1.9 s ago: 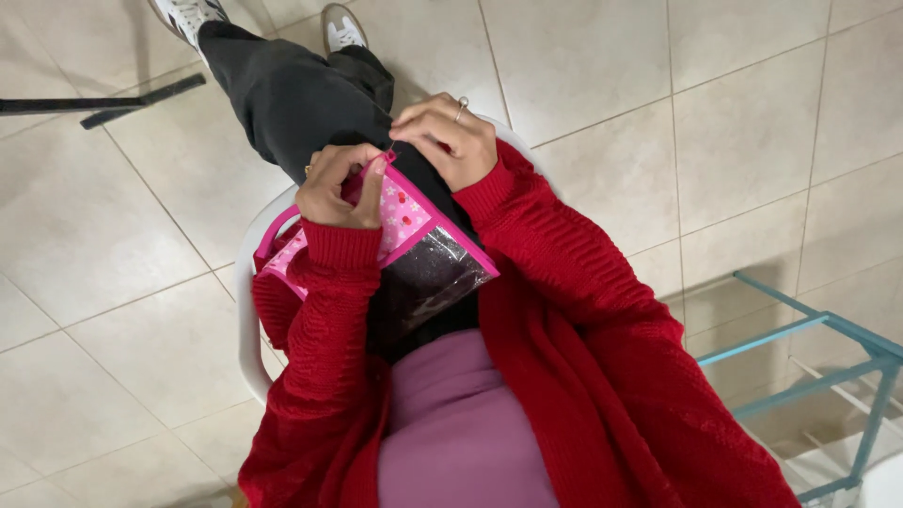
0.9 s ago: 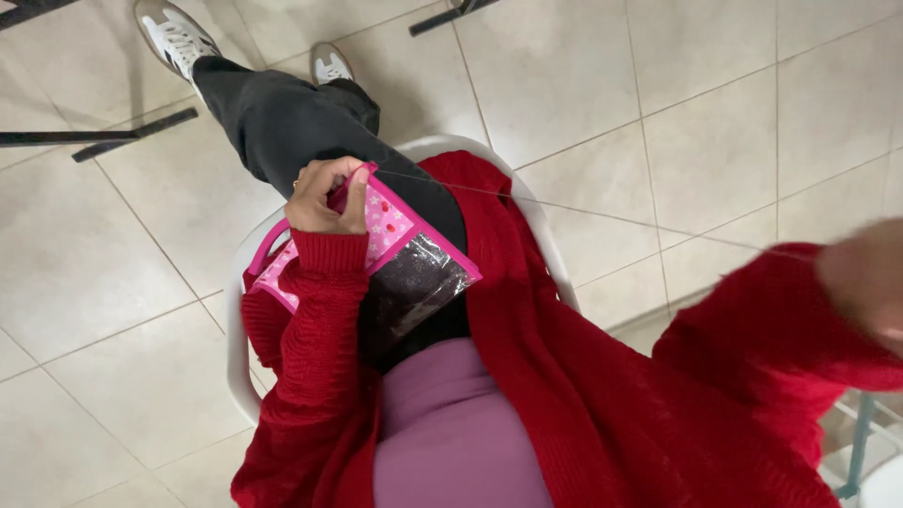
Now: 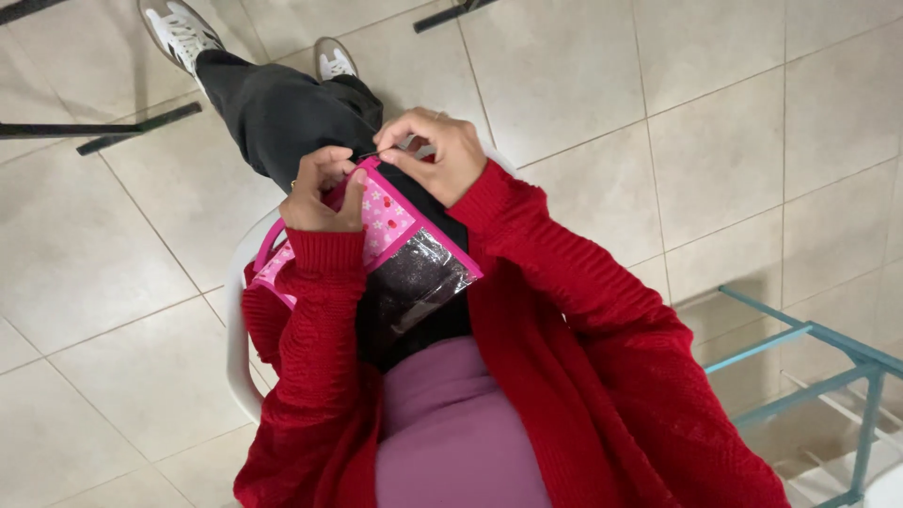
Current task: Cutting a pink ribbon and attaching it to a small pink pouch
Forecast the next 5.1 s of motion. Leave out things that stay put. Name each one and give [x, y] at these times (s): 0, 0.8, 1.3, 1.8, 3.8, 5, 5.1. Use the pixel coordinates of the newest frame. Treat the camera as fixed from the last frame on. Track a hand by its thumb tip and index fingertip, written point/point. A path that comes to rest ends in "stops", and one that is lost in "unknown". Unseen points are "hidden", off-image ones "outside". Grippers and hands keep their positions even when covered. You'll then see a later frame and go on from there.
sewing needle with thread: [371, 154] [386, 161] [385, 172] [379, 172] [511, 64] [370, 159] [369, 159]
left hand: [357, 169]/[348, 154] [365, 168]/[362, 167] stops
right hand: [379, 159]/[384, 150] [394, 166]/[397, 161] [394, 179]/[394, 170] [382, 176]/[385, 170] [560, 25]/[542, 44] [372, 146]/[373, 157] [373, 146]/[373, 156]

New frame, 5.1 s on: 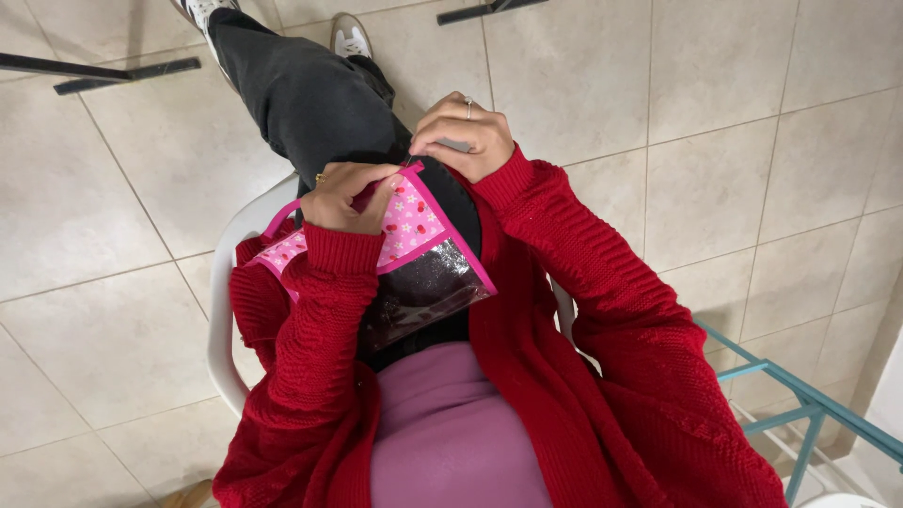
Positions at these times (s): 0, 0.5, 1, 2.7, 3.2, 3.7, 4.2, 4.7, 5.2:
pink patterned pouch with clear panel and ribbon: [389, 260] [387, 260] [387, 259] [407, 255] [412, 255] [404, 254] [385, 259] [388, 256] [393, 252]
sewing needle with thread: [408, 158] [406, 161] [405, 160] [550, 355] [487, 248] [437, 161] [401, 161] [401, 159] [414, 163]
left hand: [397, 173]/[400, 170] [397, 175]/[397, 167] [395, 172]/[399, 170] [403, 196]/[413, 187] [410, 192]/[417, 187] [405, 168]/[401, 168] [379, 175]/[383, 171] [391, 172]/[391, 169] [393, 167]/[392, 166]
right hand: [415, 146]/[411, 155] [410, 146]/[409, 157] [408, 150]/[406, 159] [712, 334]/[635, 396] unknown

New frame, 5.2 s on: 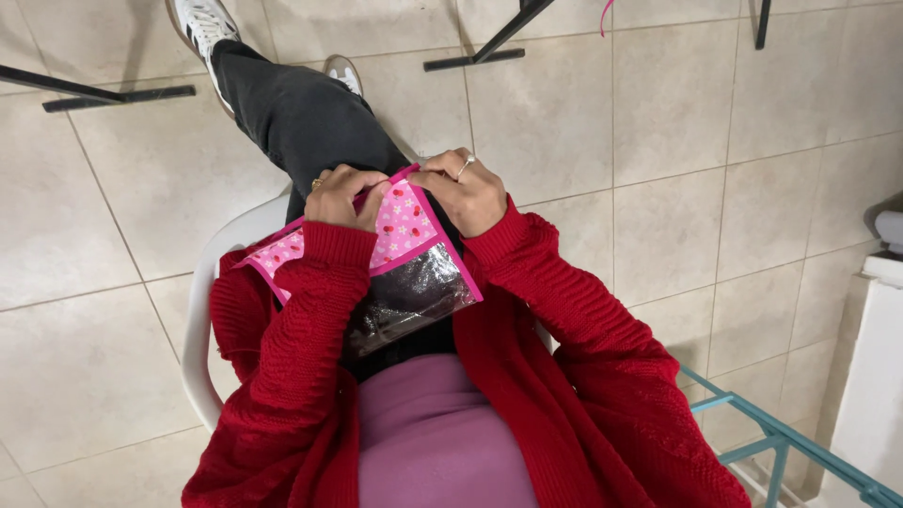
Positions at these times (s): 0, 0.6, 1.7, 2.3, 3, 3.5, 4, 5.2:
pink patterned pouch with clear panel and ribbon: [381, 261] [381, 262] [385, 265] [397, 270] [399, 262] [399, 265] [396, 261] [396, 269]
sewing needle with thread: [406, 176] [405, 176] [395, 184] [432, 153] [453, 57] [638, 25] [543, 54] [413, 183]
left hand: [384, 183]/[384, 182] [388, 184]/[385, 183] [387, 185]/[387, 182] [411, 201]/[413, 198] [409, 190]/[411, 192] [408, 192]/[410, 197] stops
right hand: [419, 176]/[411, 183] [424, 171]/[411, 180] [405, 186]/[408, 195] [431, 151]/[444, 152] [469, 62]/[477, 46] [658, 10]/[675, 9] [580, 18]/[558, 44] [418, 176]/[419, 178]

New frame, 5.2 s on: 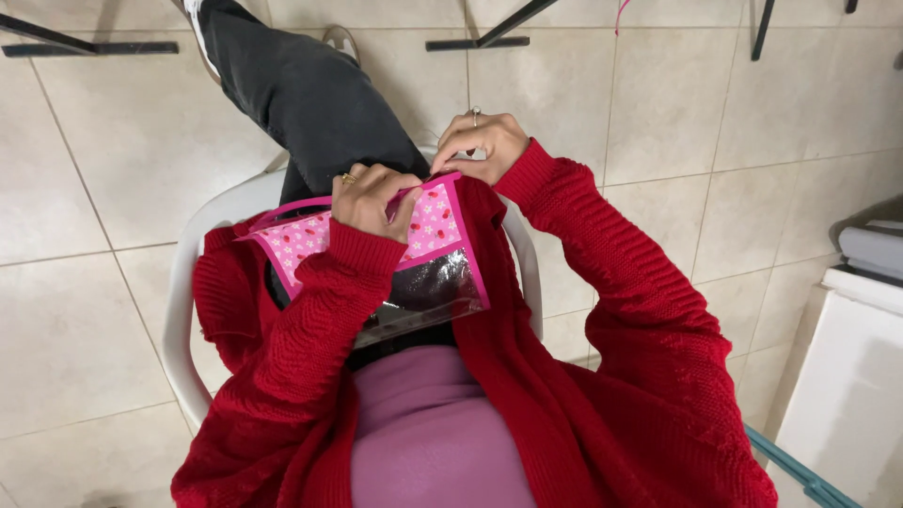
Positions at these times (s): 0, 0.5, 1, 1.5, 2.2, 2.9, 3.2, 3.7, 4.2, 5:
pink patterned pouch with clear panel and ribbon: [404, 262] [403, 262] [401, 265] [401, 263] [404, 263] [403, 256] [405, 256] [386, 267] [386, 266] [397, 261]
sewing needle with thread: [429, 175] [426, 177] [423, 182] [428, 175] [418, 187] [800, 425] [659, 336] [417, 182] [418, 182] [444, 145]
left hand: [417, 187]/[419, 191] [417, 188]/[420, 191] [416, 189]/[421, 189] [417, 190]/[420, 190] [412, 187]/[412, 186] [410, 178]/[409, 180] [410, 182]/[412, 181] [397, 188]/[398, 182] stops
right hand: [435, 168]/[435, 171] [431, 173]/[429, 178] [430, 175]/[425, 181] [434, 169]/[430, 174] [425, 192]/[420, 188] [891, 384]/[879, 427] unknown

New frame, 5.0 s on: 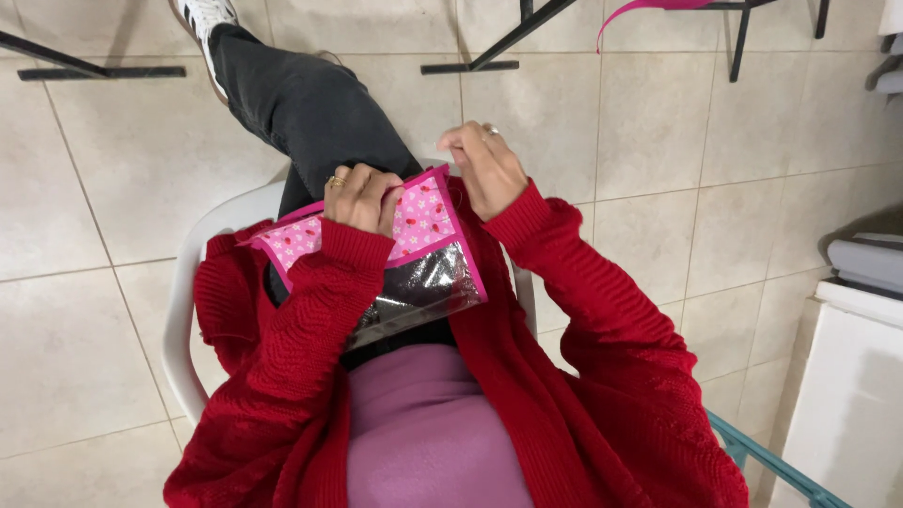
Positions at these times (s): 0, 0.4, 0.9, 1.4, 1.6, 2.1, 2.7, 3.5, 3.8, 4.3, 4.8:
sewing needle with thread: [439, 145] [422, 195] [418, 197] [417, 197] [416, 196] [409, 196] [416, 210] stops
left hand: [400, 186]/[397, 187] [401, 185]/[397, 188] [399, 183]/[396, 189] [399, 183]/[395, 190] [399, 183]/[396, 190] [407, 193]/[403, 191] [406, 196]/[405, 207] [393, 190]/[404, 197] stops
right hand: [449, 156]/[439, 156] [422, 202]/[423, 201] [425, 203]/[422, 200] [425, 204]/[421, 201] [425, 205]/[421, 203] [416, 199]/[418, 202] [420, 213]/[419, 217] [420, 211]/[416, 209] stops

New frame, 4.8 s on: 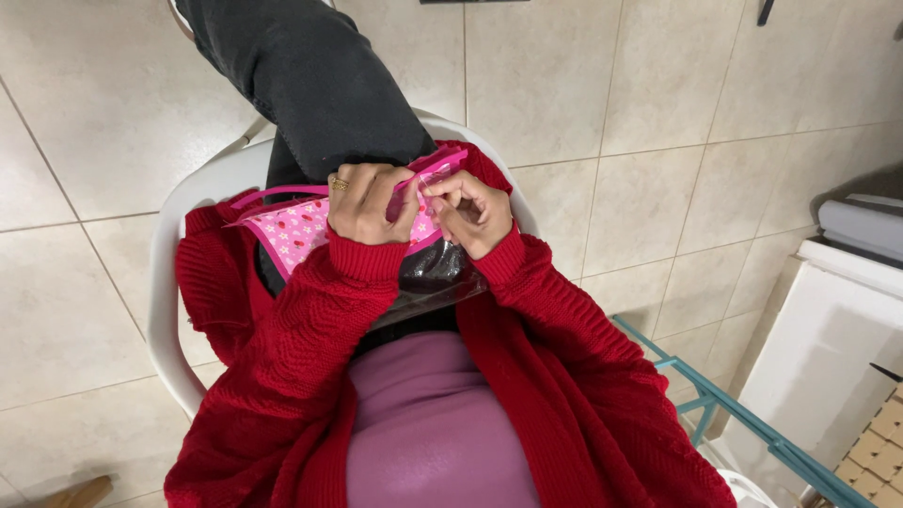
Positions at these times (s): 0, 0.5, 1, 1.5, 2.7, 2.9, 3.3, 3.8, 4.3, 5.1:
pink patterned pouch with clear panel and ribbon: [412, 247] [409, 243] [406, 240] [405, 249] [403, 255] stops
sewing needle with thread: [423, 192] [426, 196] [422, 182] [444, 196] [488, 7] outside [632, 0] [422, 177] [418, 175] [415, 168]
right hand: [437, 201]/[427, 190] [439, 203]/[429, 196] [431, 198]/[425, 195] [455, 195]/[455, 192] outside outside outside [434, 172]/[434, 170] [420, 177]/[422, 171] [411, 162]/[418, 166]

